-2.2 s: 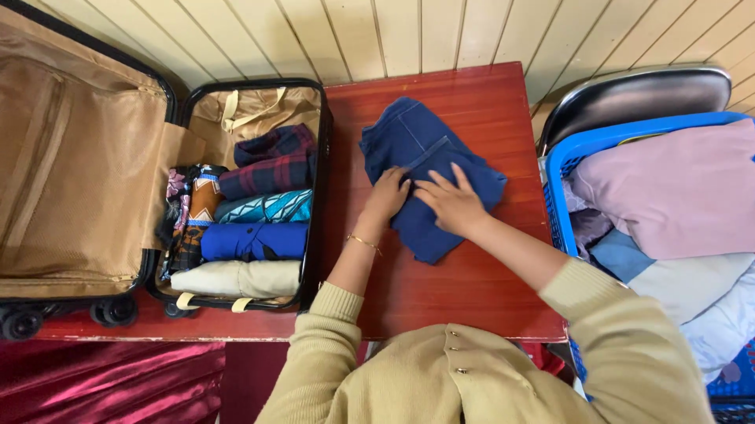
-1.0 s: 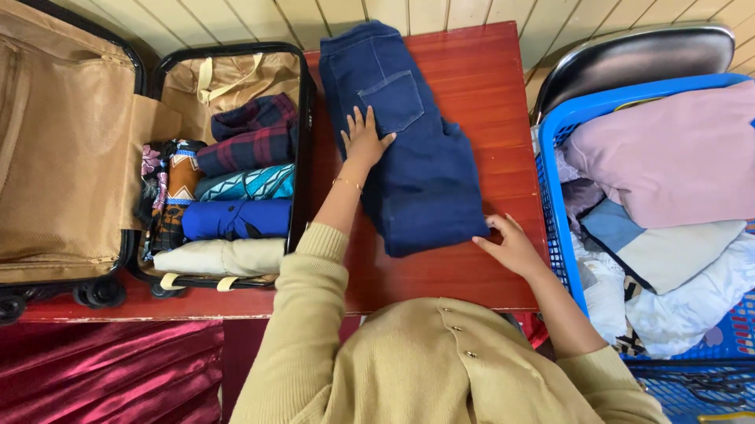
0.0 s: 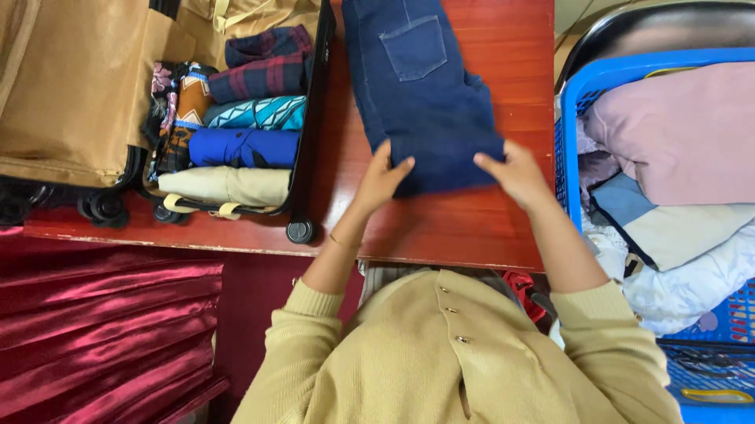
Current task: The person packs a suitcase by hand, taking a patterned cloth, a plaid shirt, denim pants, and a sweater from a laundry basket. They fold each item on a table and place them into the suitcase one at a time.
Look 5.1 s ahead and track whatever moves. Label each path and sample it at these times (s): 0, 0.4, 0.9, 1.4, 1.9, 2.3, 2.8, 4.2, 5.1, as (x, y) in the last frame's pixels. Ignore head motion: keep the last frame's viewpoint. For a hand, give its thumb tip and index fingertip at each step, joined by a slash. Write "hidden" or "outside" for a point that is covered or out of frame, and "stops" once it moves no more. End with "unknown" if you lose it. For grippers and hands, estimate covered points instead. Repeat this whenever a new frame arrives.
blue denim pants: (422, 94) (423, 116) (423, 110) (424, 109) (419, 101) stops
left hand: (413, 161)/(411, 141) (415, 193)/(408, 184) (416, 198)/(402, 186) (418, 231)/(416, 212) (402, 193)/(389, 188) (426, 213)/(418, 188) (424, 191)/(414, 179) (418, 181)/(407, 161) (421, 154)/(404, 155)
right hand: (478, 159)/(477, 148) (480, 184)/(487, 174) (476, 190)/(476, 181) (462, 233)/(451, 209) (450, 205)/(441, 188) (447, 213)/(440, 189) (449, 193)/(440, 174) (442, 176)/(431, 152) (428, 186)/(437, 146)

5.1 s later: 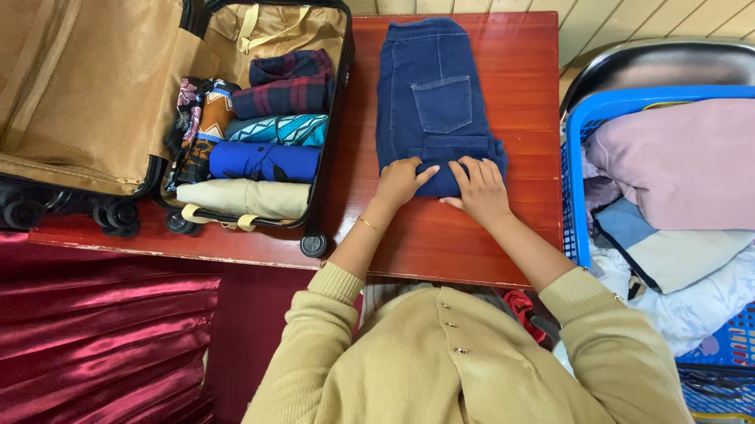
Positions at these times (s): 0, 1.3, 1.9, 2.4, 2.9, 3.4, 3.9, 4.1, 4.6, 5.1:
blue denim pants: (438, 113) (420, 105) (419, 128) (421, 135) (425, 128) (427, 138) (429, 153) stops
left hand: (436, 170)/(419, 170) (433, 156)/(408, 151) (426, 152)/(408, 166) (421, 164)/(405, 158) (416, 141)/(405, 154) (414, 149)/(407, 153) (426, 161)/(411, 169) (424, 152)/(411, 165) (425, 148)/(414, 162) (429, 154)/(419, 148)
right hand: (443, 202)/(453, 163) (438, 168)/(449, 137) (448, 190)/(438, 148) (444, 189)/(435, 156) (435, 182)/(430, 143) (442, 193)/(429, 151) (441, 195)/(432, 166) (443, 196)/(435, 153) (448, 199)/(441, 148) (450, 184)/(442, 147)

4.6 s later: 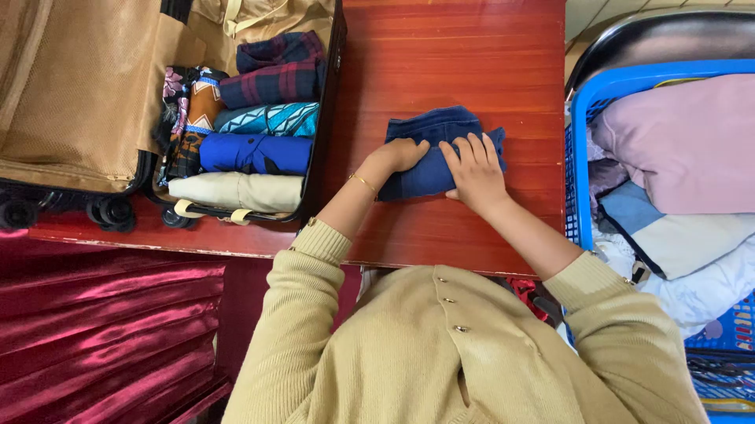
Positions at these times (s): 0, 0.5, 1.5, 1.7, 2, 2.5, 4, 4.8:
blue denim pants: (436, 155) (434, 151) (436, 160) (430, 166) (384, 189) (295, 165) (223, 15) (252, 25)
left hand: (426, 141)/(414, 155) (431, 149)/(420, 143) (421, 181)/(410, 143) (407, 180)/(401, 142) (347, 183)/(348, 148) (184, 134)/(215, 95) (245, 60)/(252, 64) outside
right hand: (450, 195)/(443, 144) (452, 180)/(443, 141) (441, 169)/(438, 122) (430, 174)/(425, 147) (392, 180)/(367, 163) (312, 132)/(286, 131) (221, 29)/outside outside

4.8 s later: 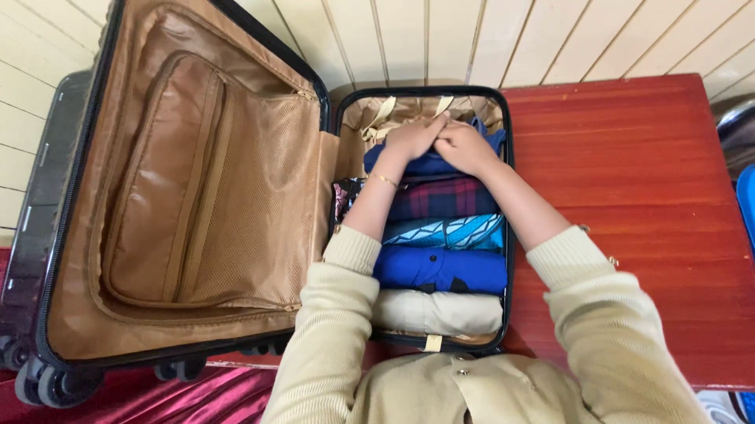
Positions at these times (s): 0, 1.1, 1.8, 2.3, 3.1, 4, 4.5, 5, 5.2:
blue denim pants: (434, 153) (443, 169) (440, 161) (483, 165) stops
blue, white and gray color-block sweater: outside outside outside outside outside outside (746, 284) (724, 262) (750, 239)
left hand: (447, 118)/(442, 123) (457, 151)/(445, 146) (470, 156)/(455, 133) (616, 199)/(597, 151) (728, 279)/(722, 248) (719, 268)/(722, 259) (604, 269)/(598, 260) (575, 294)/(543, 277) (609, 302)/(575, 273)
right hand: (438, 137)/(435, 133) (471, 152)/(471, 136) (480, 219)/(517, 189) (636, 260)/(641, 241) outside outside (679, 320)/(687, 264) (732, 223)/(700, 188) (700, 180)/(712, 141)

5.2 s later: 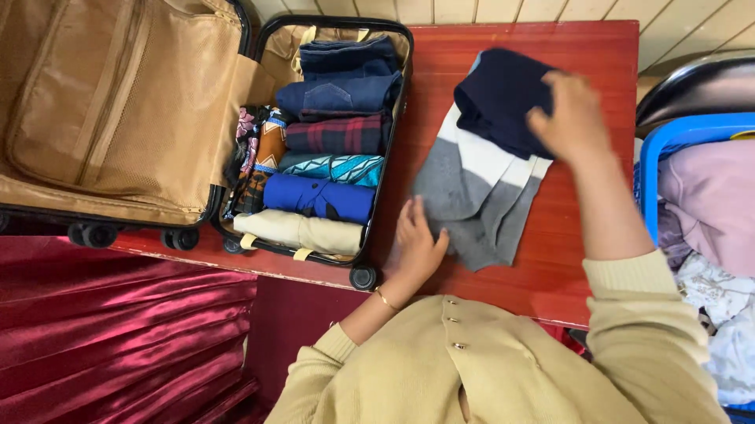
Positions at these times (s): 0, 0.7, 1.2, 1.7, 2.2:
blue, white and gray color-block sweater: (490, 163) (474, 194) (478, 199) (491, 157) (524, 163)
left hand: (444, 232)/(415, 201) (446, 239)/(436, 228) (460, 213)/(455, 182) (463, 207)/(457, 177) (457, 169)/(472, 151)
right hand: (530, 118)/(547, 77) (503, 172)/(498, 153) (528, 139)/(527, 137) (502, 155)/(514, 130) (540, 166)/(536, 141)

